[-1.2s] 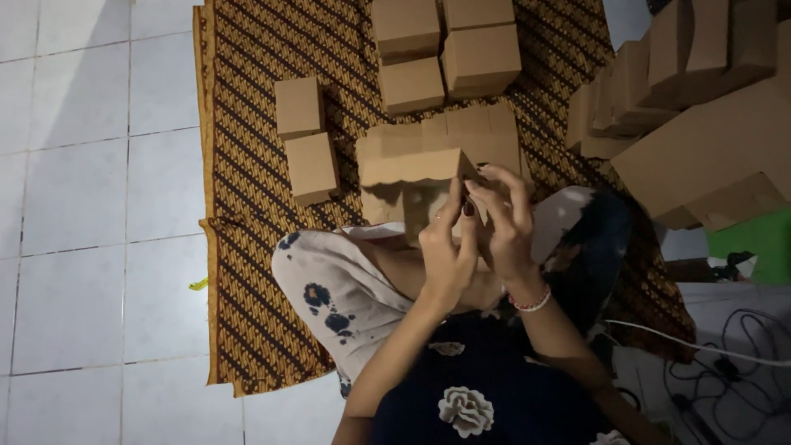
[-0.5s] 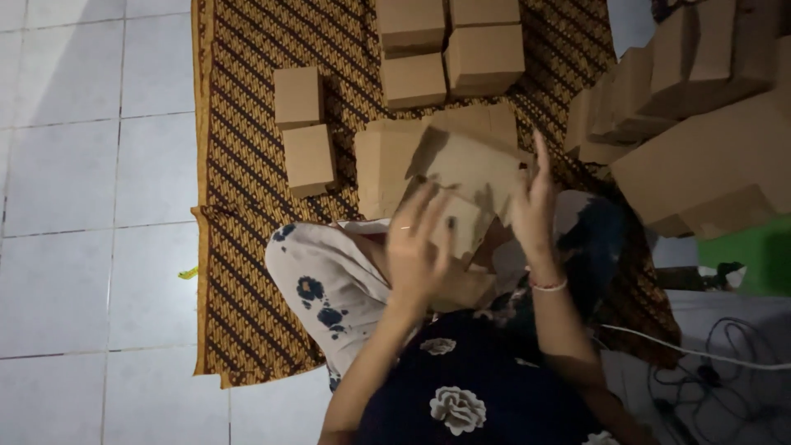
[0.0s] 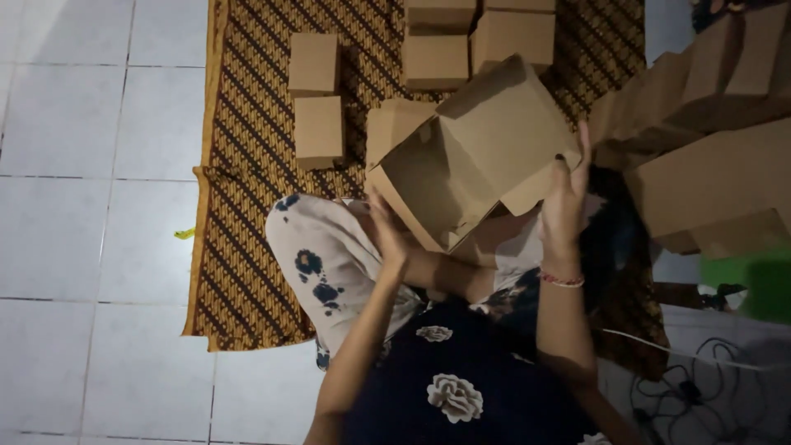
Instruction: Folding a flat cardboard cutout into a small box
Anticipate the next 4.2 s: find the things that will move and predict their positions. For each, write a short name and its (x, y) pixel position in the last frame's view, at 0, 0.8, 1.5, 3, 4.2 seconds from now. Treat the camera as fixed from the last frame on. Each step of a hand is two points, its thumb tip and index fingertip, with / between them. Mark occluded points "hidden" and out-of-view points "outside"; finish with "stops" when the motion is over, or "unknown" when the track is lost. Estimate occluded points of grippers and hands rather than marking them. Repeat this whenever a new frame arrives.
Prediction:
brown cardboard folding box: (467, 158) (460, 174) (444, 183) (423, 179) (449, 198)
left hand: (370, 203)/(369, 181) (411, 214)/(408, 200) (422, 207)/(408, 189) (412, 196)/(419, 178) (418, 207)/(396, 173)
right hand: (555, 161)/(585, 120) (551, 170)/(567, 137) (502, 196)/(506, 167) (475, 224)/(462, 180) (472, 230)/(465, 227)

